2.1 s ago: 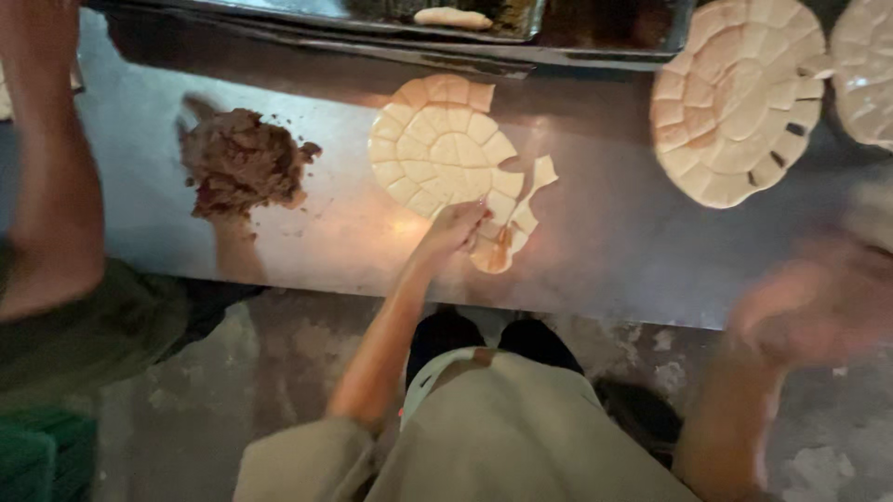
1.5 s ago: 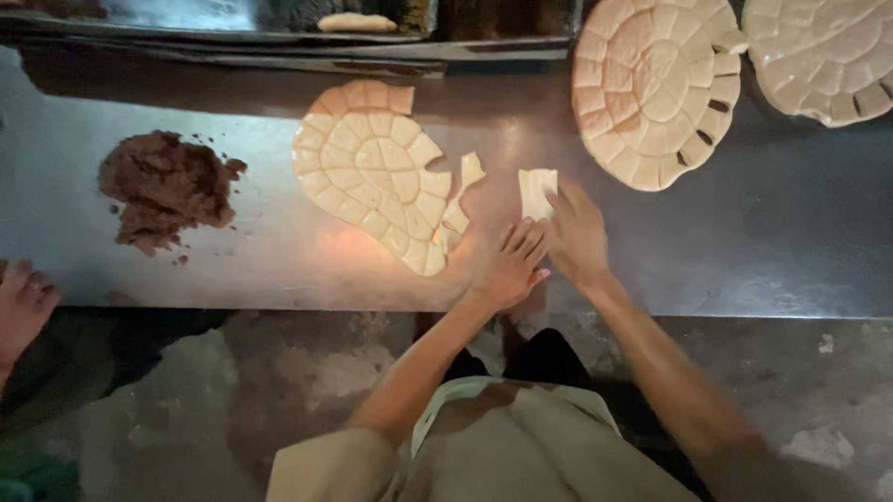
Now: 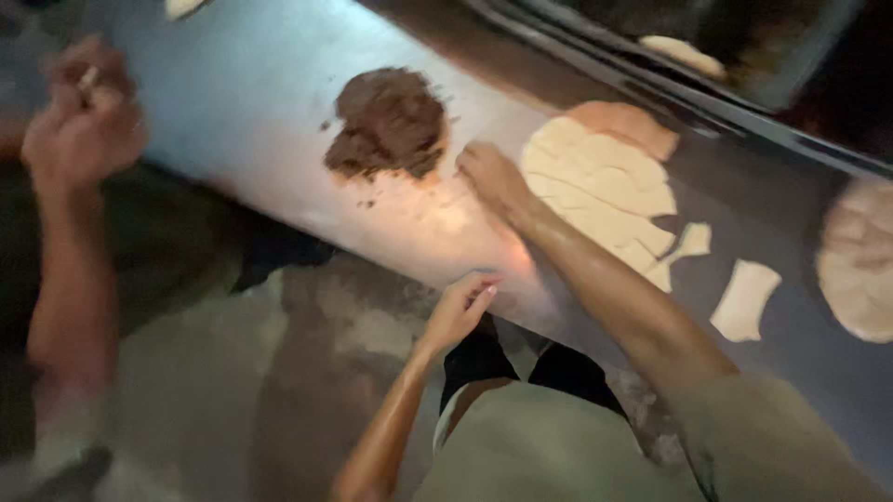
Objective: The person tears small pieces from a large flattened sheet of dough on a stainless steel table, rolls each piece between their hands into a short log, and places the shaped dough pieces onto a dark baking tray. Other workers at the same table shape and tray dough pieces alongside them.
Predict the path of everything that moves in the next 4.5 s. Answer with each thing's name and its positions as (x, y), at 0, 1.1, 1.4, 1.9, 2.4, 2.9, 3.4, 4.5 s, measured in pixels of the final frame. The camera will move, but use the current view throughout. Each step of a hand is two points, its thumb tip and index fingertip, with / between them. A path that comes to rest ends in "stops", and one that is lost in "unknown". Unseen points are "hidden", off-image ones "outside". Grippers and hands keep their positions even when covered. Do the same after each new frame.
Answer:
dough piece shaped into a log: (745, 300) (748, 311) (735, 312) (725, 302) (719, 299) (727, 306) (729, 306) (719, 306)
left hand: (494, 289)/(503, 278) (726, 279)/(734, 268) (725, 277)/(734, 269) (697, 284)/(705, 265) (729, 273)/(729, 260) (717, 288)/(730, 281) (699, 297)/(720, 278) (688, 331)/(712, 312)
right hand: (464, 176)/(463, 164) (737, 285)/(746, 269) (737, 297)/(740, 273) (740, 222)/(753, 195) (721, 273)/(728, 260) (729, 297)/(728, 280) (739, 312)/(741, 287) (714, 333)/(720, 318)

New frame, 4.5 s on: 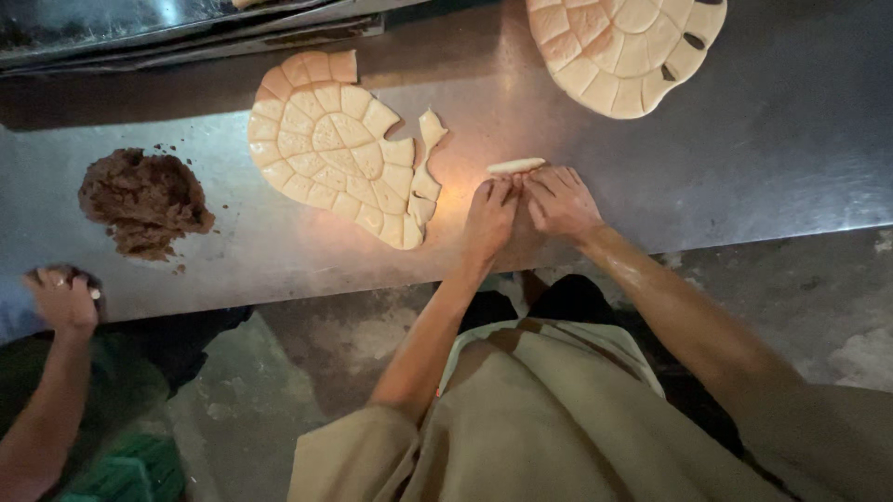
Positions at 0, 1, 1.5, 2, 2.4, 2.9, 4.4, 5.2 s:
dough piece shaped into a log: (515, 166) (525, 201) (518, 138) (532, 170) (519, 167) (526, 221) (523, 134) (520, 200)
left hand: (513, 203)/(519, 174) (508, 220)/(507, 192) (507, 154)/(507, 131) (417, 226)/(416, 201) (341, 231)/(345, 218) (466, 237)/(469, 208) (363, 220)/(365, 206) (495, 227)/(490, 184)
right hand: (534, 191)/(528, 176) (538, 220)/(539, 188) (533, 151)/(532, 129) (505, 108)/(527, 72) (532, 102)/(556, 95) (543, 236)/(564, 206) (525, 89)/(554, 75) (536, 218)/(552, 179)

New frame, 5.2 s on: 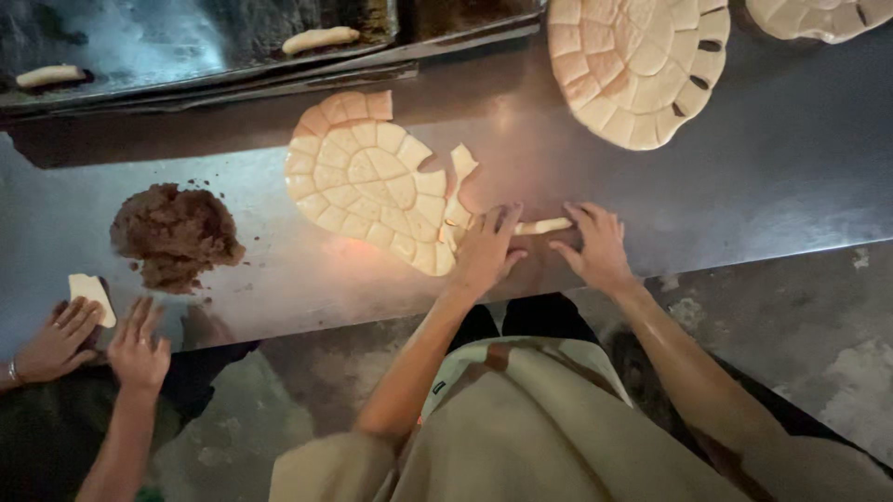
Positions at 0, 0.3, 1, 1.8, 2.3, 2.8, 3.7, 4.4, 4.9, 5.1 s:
dough piece shaped into a log: (541, 226) (528, 231) (443, 120) outside outside outside outside outside stops
flat dough piece: (463, 160) (463, 160) (463, 160) (463, 160) (463, 160) (463, 160) (463, 160) (463, 160) (456, 170) (482, 175)
left hand: (518, 253)/(514, 212) (503, 244)/(506, 219) (290, 259)/(289, 246) (275, 287)/(278, 278) (280, 299)/(283, 288) (284, 293)/(287, 283) (295, 266)/(297, 257) (340, 269)/(345, 258) (439, 245)/(443, 232) (450, 240)/(457, 226)
right hand: (555, 243)/(569, 206) (532, 242)/(527, 215) outside outside outside outside outside outside (458, 165)/(468, 138) (620, 58)/(638, 39)

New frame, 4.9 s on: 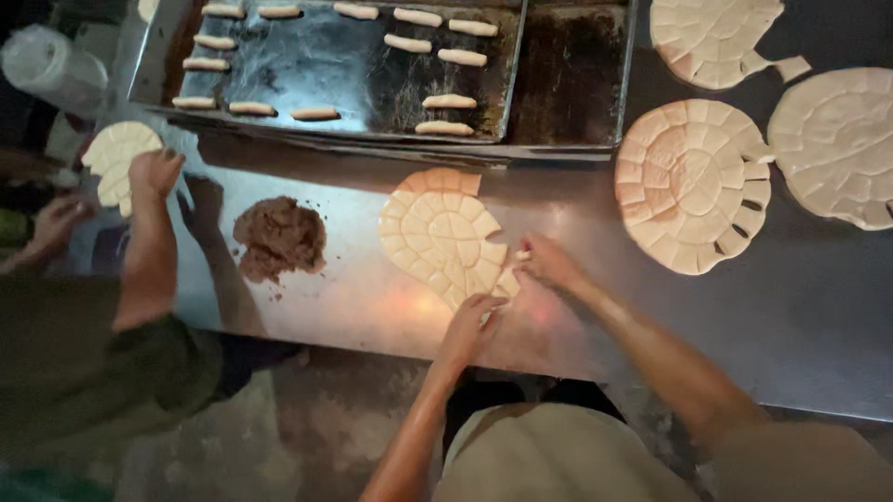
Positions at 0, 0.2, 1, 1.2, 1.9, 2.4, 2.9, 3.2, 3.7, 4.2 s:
flat dough piece: (522, 257) (541, 266) (623, 306) (619, 314) (602, 280) (586, 291) (590, 300) (592, 302) (587, 298) (599, 260)
left hand: (489, 315)/(496, 305) (498, 315)/(508, 304) (461, 332)/(468, 317) (507, 322)/(512, 311) (606, 285)/(602, 272) (579, 283)/(574, 272) (555, 303)/(555, 291) (590, 299)/(588, 287) (569, 281)/(570, 271) (588, 266)/(590, 265)
right hand: (523, 254)/(537, 235) (679, 205)/(697, 195) (642, 258)/(640, 255) (618, 295)/(625, 287) (616, 271)/(613, 278) (617, 238)/(618, 241) (677, 255)/(650, 249) (599, 304)/(609, 296) (598, 306)/(602, 285) (621, 233)/(606, 256)

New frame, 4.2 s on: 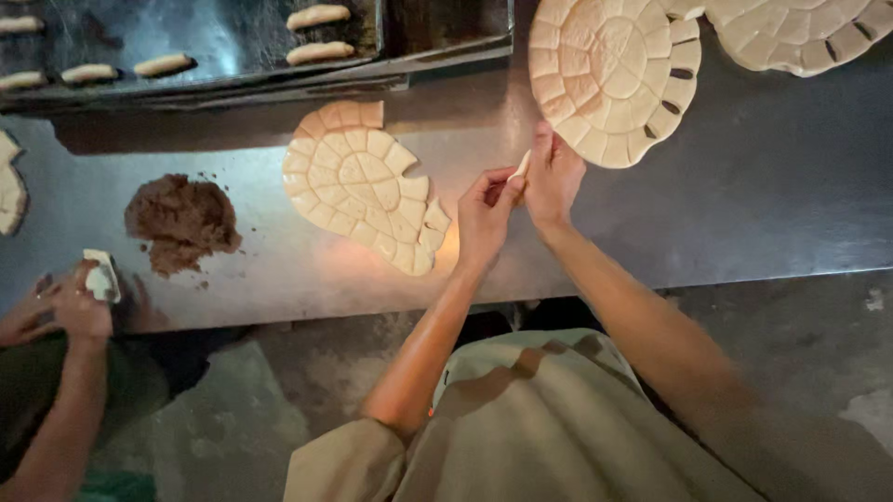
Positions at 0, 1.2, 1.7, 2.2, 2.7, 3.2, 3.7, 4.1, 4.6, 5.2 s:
flat dough piece: (520, 169) (542, 160) (532, 157) (513, 152) (509, 148) (495, 106) (491, 134) (507, 187) (505, 223) (518, 200)
left hand: (511, 178)/(516, 176) (504, 137)/(528, 168) (497, 131)/(525, 158) (465, 101)/(482, 144) (454, 100)/(477, 144) (414, 57)/(452, 107) (420, 91)/(454, 131) (490, 162)/(509, 170) (494, 175)/(502, 212) (438, 211)/(458, 227)
right hand: (541, 132)/(532, 160) (577, 110)/(560, 161) (578, 116)/(552, 163) (564, 94)/(546, 141) (562, 92)/(547, 120) (562, 40)/(549, 87) (567, 48)/(554, 106) (558, 137)/(536, 166) (535, 223)/(530, 218) (670, 189)/(725, 156)

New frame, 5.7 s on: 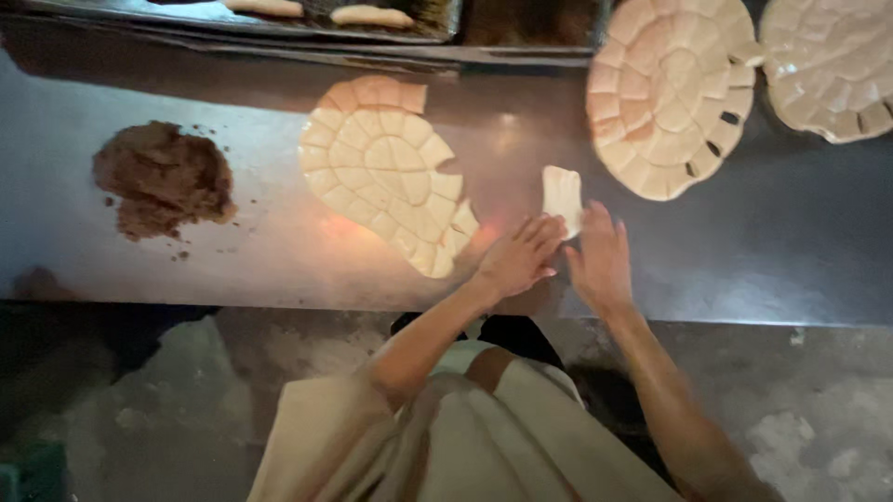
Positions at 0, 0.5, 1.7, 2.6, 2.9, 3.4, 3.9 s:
pinch of brown filling: hidden hidden hidden hidden hidden (210, 108) (272, 150)
left hand: (555, 271)/(565, 228) (566, 280)/(567, 227) (439, 266)/(447, 253) (317, 269)/(324, 255) (315, 268)/(324, 254) (313, 275)/(321, 262) (314, 282)/(322, 270)
right hand: (573, 255)/(585, 223) (530, 152)/(543, 158) (436, 228)/(433, 215) (213, 143)/(200, 126) (216, 136)/(207, 118) (216, 109)/(212, 92) (278, 158)/(266, 145)

